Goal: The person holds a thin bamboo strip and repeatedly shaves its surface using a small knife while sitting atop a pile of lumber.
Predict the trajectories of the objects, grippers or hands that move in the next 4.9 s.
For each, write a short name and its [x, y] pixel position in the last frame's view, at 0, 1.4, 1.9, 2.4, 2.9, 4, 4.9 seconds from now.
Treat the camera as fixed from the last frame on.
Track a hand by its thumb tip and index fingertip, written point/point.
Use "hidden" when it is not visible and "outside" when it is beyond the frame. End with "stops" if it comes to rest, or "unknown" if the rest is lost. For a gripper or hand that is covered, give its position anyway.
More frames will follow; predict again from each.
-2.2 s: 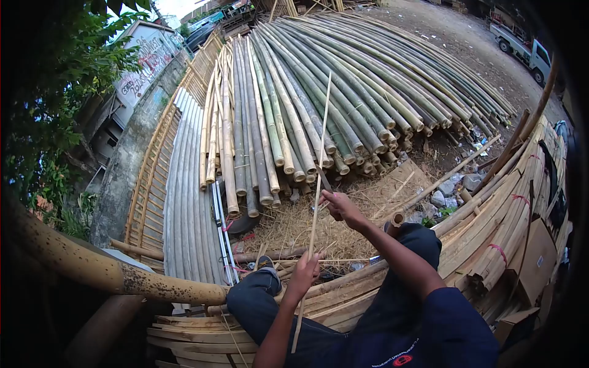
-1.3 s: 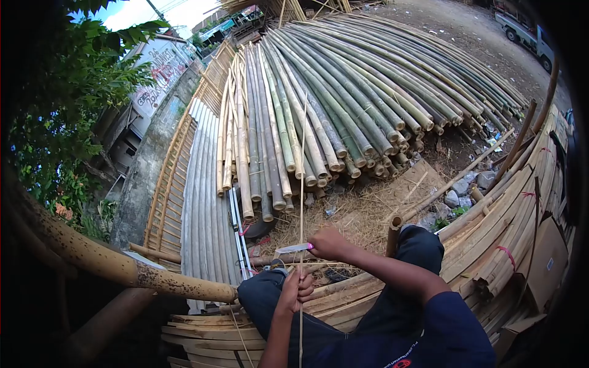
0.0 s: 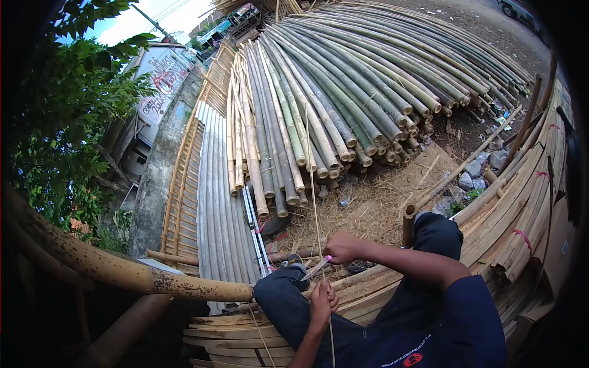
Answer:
thin bamboo strip: [320, 253] [322, 229] [319, 235] [317, 242] [316, 249] [323, 245] [321, 262]
small knife with pink handle: [322, 264] [343, 181] [318, 239] [318, 247] [334, 202] [325, 240] [328, 221]
left hand: [322, 277]/[327, 287] [326, 279]/[328, 292] [323, 276]/[327, 285] [319, 279]/[320, 288] [317, 299]/[319, 310] [326, 259]/[329, 269] [319, 274]/[324, 283]
right hand: [327, 257]/[332, 252] [346, 186]/[352, 189] [329, 235]/[335, 233] [328, 240]/[336, 238] [341, 203]/[348, 204] [334, 232]/[340, 231] [334, 222]/[341, 222]

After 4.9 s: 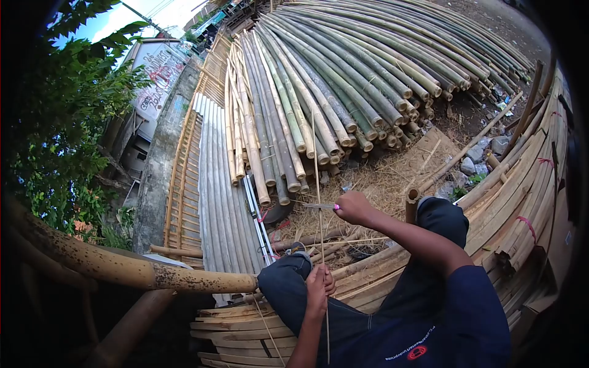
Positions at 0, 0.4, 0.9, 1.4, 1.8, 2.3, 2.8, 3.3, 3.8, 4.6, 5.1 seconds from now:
thin bamboo strip: [323, 250] [324, 230] [300, 254] [315, 239] [319, 234] [321, 246] [314, 243] [335, 235] [326, 235] [328, 242] [330, 243]
small knife with pink handle: [329, 207] [322, 249] [366, 148] [319, 253] [356, 165] [320, 230] [324, 234] [354, 153] [326, 213] [324, 235] [329, 223]
left hand: [321, 263]/[327, 271] [321, 258]/[327, 268] [301, 276]/[309, 286] [315, 264]/[322, 277] [318, 272]/[328, 283] [321, 265]/[328, 276] [312, 259]/[320, 270] [326, 274]/[332, 285] [327, 266]/[333, 277] [329, 274]/[335, 285] [332, 279]/[337, 290]
right hand: [335, 208]/[342, 208] [330, 241]/[335, 236] [367, 153]/[371, 158] [326, 238]/[331, 235] [349, 173]/[358, 180] [331, 226]/[337, 223] [331, 232]/[337, 229] [352, 159]/[358, 166] [334, 210]/[340, 210] [333, 226]/[340, 224] [338, 216]/[344, 214]

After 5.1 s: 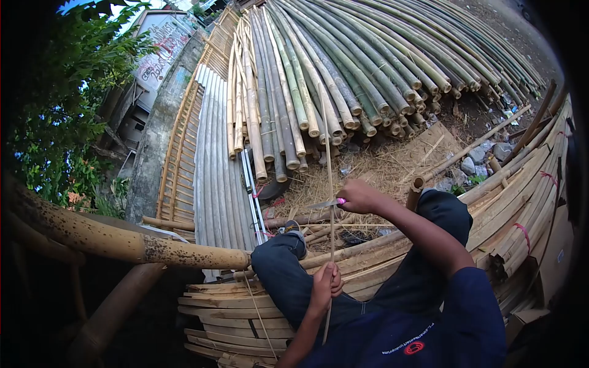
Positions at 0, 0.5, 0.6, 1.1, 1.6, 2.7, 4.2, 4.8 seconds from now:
thin bamboo strip: [332, 224] [370, 197] [348, 202] [313, 217] [270, 224] [297, 234] [325, 214] [304, 241]
small knife with pink handle: [332, 202] [346, 164] [356, 157] [345, 165] [296, 146] [286, 170] [351, 163] [372, 140]
left hand: [331, 262]/[335, 273] [352, 263]/[355, 275] [341, 254]/[347, 266] [308, 246]/[318, 255] [275, 263]/[285, 273] [289, 302]/[296, 307] [320, 259]/[324, 264] [301, 292]/[306, 297]
right hand: [342, 196]/[349, 194] [354, 165]/[359, 167] [360, 161]/[366, 165] [352, 167]/[356, 168] [295, 149]/[299, 155] [293, 174]/[302, 172] [348, 169]/[354, 173] [370, 150]/[373, 150]

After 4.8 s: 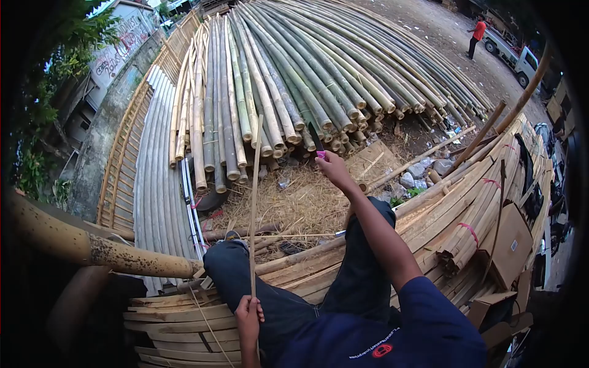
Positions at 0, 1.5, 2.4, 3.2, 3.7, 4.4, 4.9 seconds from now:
thin bamboo strip: [252, 244] [202, 260] [166, 279] [140, 262] [228, 246] [280, 231] [267, 241]
small knife with pink handle: [318, 147] [277, 227] [240, 329] [241, 343] [258, 207] [296, 183] [285, 207]
left hand: [254, 296]/[260, 301] [209, 288]/[211, 287] [179, 307]/[180, 306] [173, 317]/[175, 314] [237, 292]/[239, 291] [273, 259]/[284, 260] [260, 245]/[274, 253]
right hand: [316, 157]/[319, 157] [278, 237]/[279, 240] [247, 329]/[252, 326] [248, 347]/[255, 347] [252, 222]/[251, 223] [281, 212]/[291, 203] [287, 218]/[300, 220]

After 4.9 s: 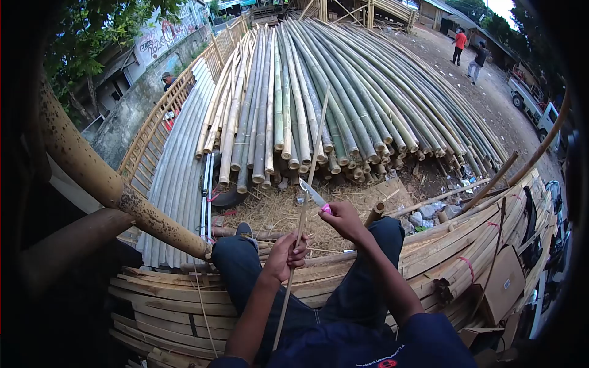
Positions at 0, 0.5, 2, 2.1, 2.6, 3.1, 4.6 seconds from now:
thin bamboo strip: [301, 225] [312, 206] [313, 180] [309, 181] stops
small knife with pink handle: [320, 201] [310, 202] [322, 160] [311, 177] [306, 181] [309, 178] [320, 160]
left hand: [294, 227]/[304, 237] [309, 205]/[311, 212] [309, 189]/[307, 199] [307, 188]/[305, 196] [303, 186]/[302, 194] [307, 188]/[306, 196] [309, 188]/[307, 197]
right hand: [320, 210]/[330, 216] [316, 201]/[322, 202] [321, 167]/[326, 171] [316, 176]/[322, 178] [312, 178]/[319, 180] [315, 176]/[322, 178] [319, 164]/[325, 168]

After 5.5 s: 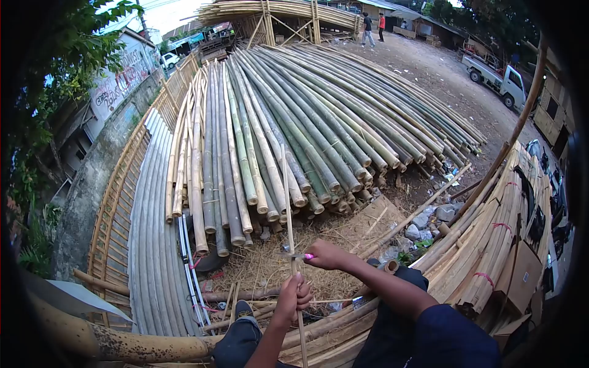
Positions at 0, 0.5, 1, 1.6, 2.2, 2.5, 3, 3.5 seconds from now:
thin bamboo strip: [294, 262] [302, 265] [302, 265] [301, 268] [299, 270] [305, 258] [288, 267] [301, 265]
small knife with pink handle: [301, 257] [305, 262] [301, 270] [304, 252] [299, 269] [344, 206] [297, 260] [301, 265]
left hand: [298, 272]/[299, 284] [309, 279]/[309, 290] [307, 278]/[308, 290] [308, 281]/[310, 291] [305, 279]/[307, 288] [309, 279]/[309, 291] [285, 265]/[292, 275] [301, 274]/[306, 286]
right hand: [307, 257]/[314, 254] [310, 259]/[317, 257] [308, 264]/[316, 261] [309, 257]/[316, 255] [304, 263]/[310, 261] [336, 208]/[344, 216] [298, 260]/[308, 258] [307, 261]/[314, 258]

